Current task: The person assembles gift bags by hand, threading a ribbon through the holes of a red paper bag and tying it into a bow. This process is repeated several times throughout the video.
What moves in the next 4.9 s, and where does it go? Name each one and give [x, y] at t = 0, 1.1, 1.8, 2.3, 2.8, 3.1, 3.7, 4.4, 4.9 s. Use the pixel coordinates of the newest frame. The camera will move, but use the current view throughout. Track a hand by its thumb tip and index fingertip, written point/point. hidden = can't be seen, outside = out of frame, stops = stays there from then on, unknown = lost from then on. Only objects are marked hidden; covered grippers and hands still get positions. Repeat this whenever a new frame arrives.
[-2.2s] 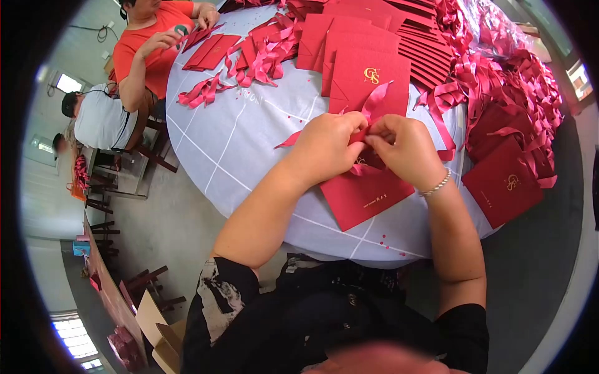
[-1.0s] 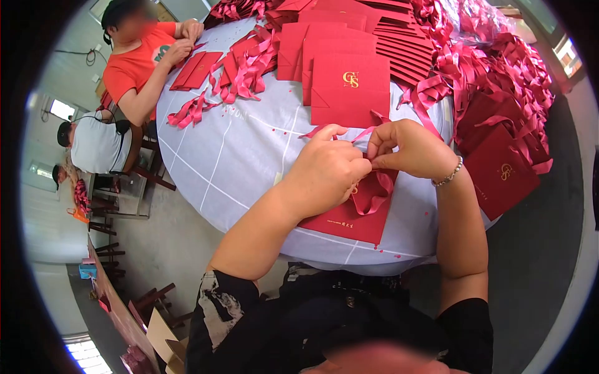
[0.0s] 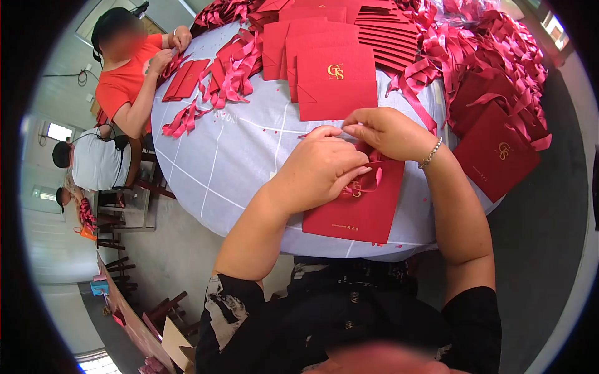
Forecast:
red paper gift bag: [356, 196] [408, 115] [480, 156] [485, 159] stops
red paper gift bag: [337, 81] [337, 81] [337, 81] [331, 87] [328, 89] [321, 106] [327, 124] [341, 140] [340, 144]
pink satin ribbon: [374, 161] [386, 74] hidden hidden hidden hidden hidden hidden hidden
pink satin ribbon: [418, 107] [418, 107] [418, 107] [389, 98] [336, 65] [327, 94] [347, 87] [345, 74] [409, 114]
left hand: [364, 173]/[361, 167] [316, 105]/[306, 85] [344, 137]/[340, 130] [323, 119]/[308, 104] [323, 121]/[294, 90] [319, 120]/[287, 59] [313, 124]/[315, 97] [320, 127]/[310, 106] [322, 125]/[315, 102]
right hand: [350, 126]/[350, 124] [436, 78]/[443, 76] [503, 161]/[525, 151] [394, 108]/[397, 109] [339, 70]/[339, 66] [339, 91]/[337, 88] [354, 94]/[360, 94] [356, 76]/[361, 78] [339, 113]/[329, 104]

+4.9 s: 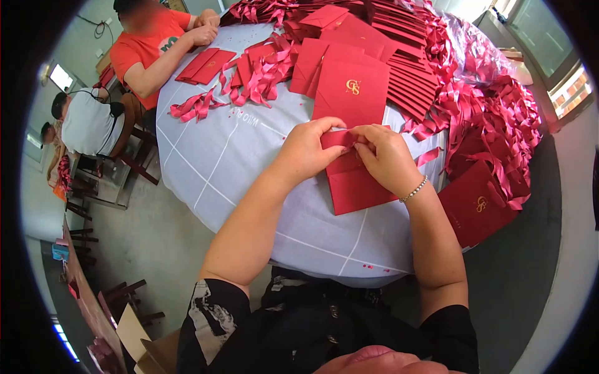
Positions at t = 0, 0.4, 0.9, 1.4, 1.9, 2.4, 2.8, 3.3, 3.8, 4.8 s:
red paper gift bag: [358, 171] [361, 174] [362, 174] [363, 170] [361, 173] [367, 178] [364, 177] [368, 186] [375, 193] [343, 188]
pink satin ribbon: [423, 158] [422, 159] [424, 157] [405, 178] [421, 159] [420, 165] [423, 161] [383, 186] [380, 173] [341, 189]
left hand: [344, 150]/[342, 127] [346, 146]/[346, 139] [346, 142]/[344, 140] [343, 155]/[343, 135] [343, 156]/[340, 134] [344, 157]/[348, 139] [346, 154]/[349, 138] [350, 163]/[351, 152] [343, 166]/[348, 153] [351, 166]/[354, 140]
right hand: [362, 144]/[355, 133] [360, 145]/[355, 137] [353, 146]/[353, 143] [368, 136]/[368, 137] [352, 145]/[354, 146] [352, 145]/[357, 147] [357, 144]/[360, 140] [366, 140]/[368, 138] [395, 110]/[402, 113] [365, 185]/[357, 181]

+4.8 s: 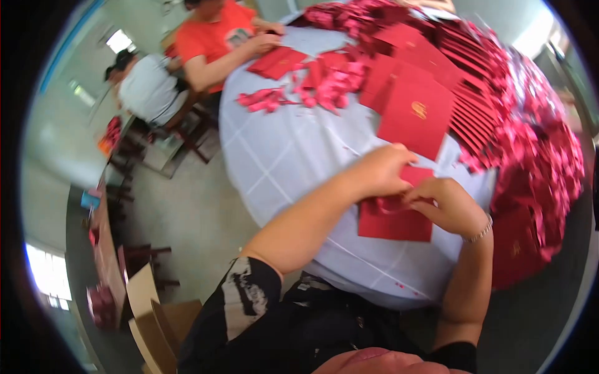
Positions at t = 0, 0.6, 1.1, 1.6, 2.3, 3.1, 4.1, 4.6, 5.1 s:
red paper gift bag: [397, 205] [399, 216] [402, 214] [399, 216] [393, 206] [398, 206] [397, 232] [397, 234] [389, 217]
pink satin ribbon: [393, 206] [404, 199] [415, 179] [413, 193] [394, 198] [390, 203] [394, 238] [421, 190] [399, 189]
left hand: [406, 186]/[413, 161] [412, 185]/[408, 177] [406, 188]/[401, 182] [417, 162]/[411, 161] [400, 172]/[397, 170] [403, 169]/[399, 164] [409, 216]/[415, 212] [405, 210]/[410, 205] [399, 187]/[403, 184]
right hand: [416, 207]/[410, 202] [417, 185]/[424, 184] [435, 164]/[437, 162] [442, 154]/[440, 154] [419, 179]/[420, 178] [419, 177]/[420, 174] [425, 220]/[417, 211] [437, 167]/[427, 162] [425, 197]/[425, 181]

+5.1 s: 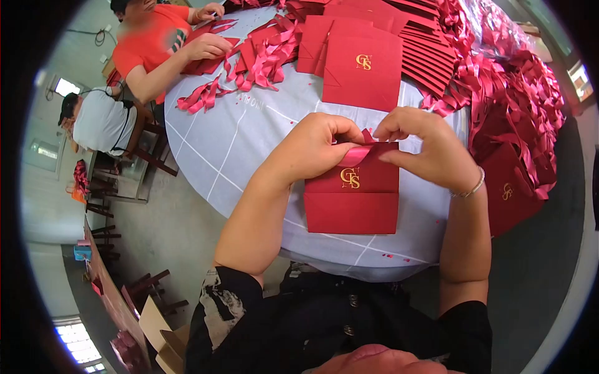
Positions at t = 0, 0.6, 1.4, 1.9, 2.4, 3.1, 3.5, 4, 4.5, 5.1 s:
red paper gift bag: [352, 188] [353, 184] [364, 214] [368, 196] [386, 190] [368, 170] [367, 170] stops
pink satin ribbon: [357, 153] [354, 149] [364, 201] [392, 127] [361, 90] [394, 110] [389, 108] [381, 105] stops
pink satin ribbon: hidden hidden hidden hidden hidden [426, 96] [424, 94] [416, 91] [426, 108] [419, 110]
left hand: [355, 151]/[360, 147] [349, 143]/[356, 143] [357, 187]/[367, 181] [368, 158]/[370, 158] [340, 151]/[333, 133] [357, 159]/[354, 125] [358, 159]/[347, 127] [354, 161]/[342, 134] [349, 156]/[349, 136] [346, 151]/[351, 132]
right hand: [387, 157]/[382, 138] [372, 147]/[372, 138] [363, 145]/[345, 148] [393, 104]/[386, 103] [373, 137]/[357, 110] [431, 112]/[427, 109] [430, 109]/[426, 106] [421, 102]/[422, 97] [366, 143]/[363, 139] [355, 146]/[360, 148]

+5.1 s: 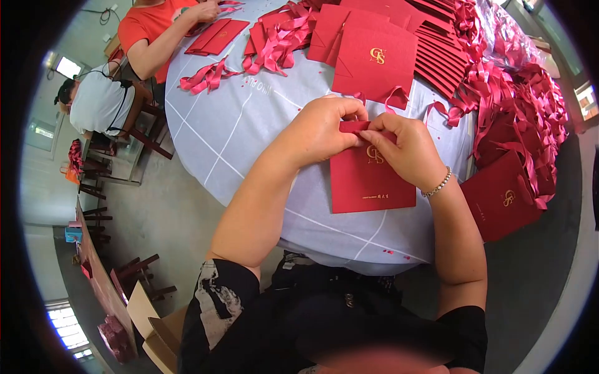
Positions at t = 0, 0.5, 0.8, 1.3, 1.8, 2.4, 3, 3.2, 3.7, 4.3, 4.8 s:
red paper gift bag: [373, 166] [377, 164] [378, 163] [381, 168] [388, 176] [388, 196] [377, 181] [369, 177] [373, 179] [376, 199] [367, 153]
pink satin ribbon: [393, 95] [391, 95] [392, 92] [400, 91] [400, 93] [393, 111] [382, 108] [386, 115] [394, 119] [396, 128] [363, 94]
pink satin ribbon: [432, 108] [430, 105] [430, 105] [432, 110] [436, 106] [408, 177] [377, 143] [380, 141] [440, 137] [419, 162] [377, 133]
left hand: [356, 143]/[362, 124] [351, 142]/[358, 118] [355, 138]/[362, 117] [361, 137]/[368, 120] [368, 146]/[378, 129] [380, 163]/[395, 159] [353, 136]/[363, 126] [346, 132]/[342, 126] [370, 141]/[371, 119] [378, 170]/[383, 150] [360, 119]/[352, 115]
right hand: [366, 139]/[370, 140] [371, 133]/[379, 133] [370, 132]/[376, 131] [372, 131]/[379, 131] [379, 138]/[387, 130] [385, 150]/[394, 143] [375, 148]/[379, 137] [412, 152]/[412, 144] [478, 133]/[482, 116] [430, 113]/[421, 92] [409, 123]/[397, 110]

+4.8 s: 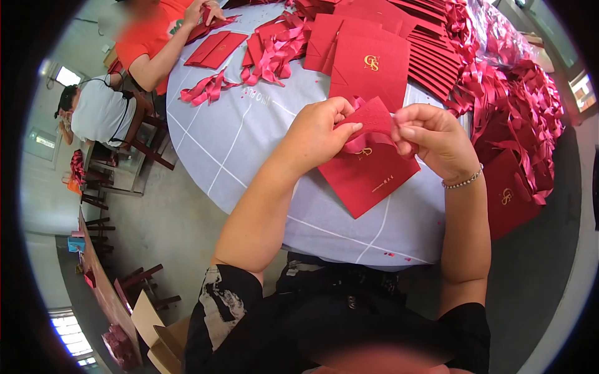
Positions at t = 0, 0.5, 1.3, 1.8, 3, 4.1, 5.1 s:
red paper gift bag: [364, 159] [368, 162] [371, 176] [373, 177] [377, 201] [494, 200] [494, 206]
red paper gift bag: [369, 70] [369, 70] [369, 70] [369, 70] [369, 70] [369, 70] [361, 134]
pink satin ribbon: [358, 102] [362, 105] [371, 113] [373, 115] [382, 132] [524, 169] hidden
pink satin ribbon: [373, 139] [360, 151] [369, 167] [372, 167] [398, 156] [524, 188] hidden
left hand: [356, 126]/[348, 123] [361, 130]/[352, 125] [371, 140]/[371, 133] [371, 145]/[373, 136] [387, 174]/[387, 173] [380, 138]/[379, 129] [343, 95]/[313, 59]
right hand: [403, 128]/[390, 115] [382, 129]/[381, 129] [385, 130]/[386, 132] [392, 128]/[394, 123] [392, 130]/[386, 130] [516, 201]/[535, 185] [382, 143]/[377, 119]

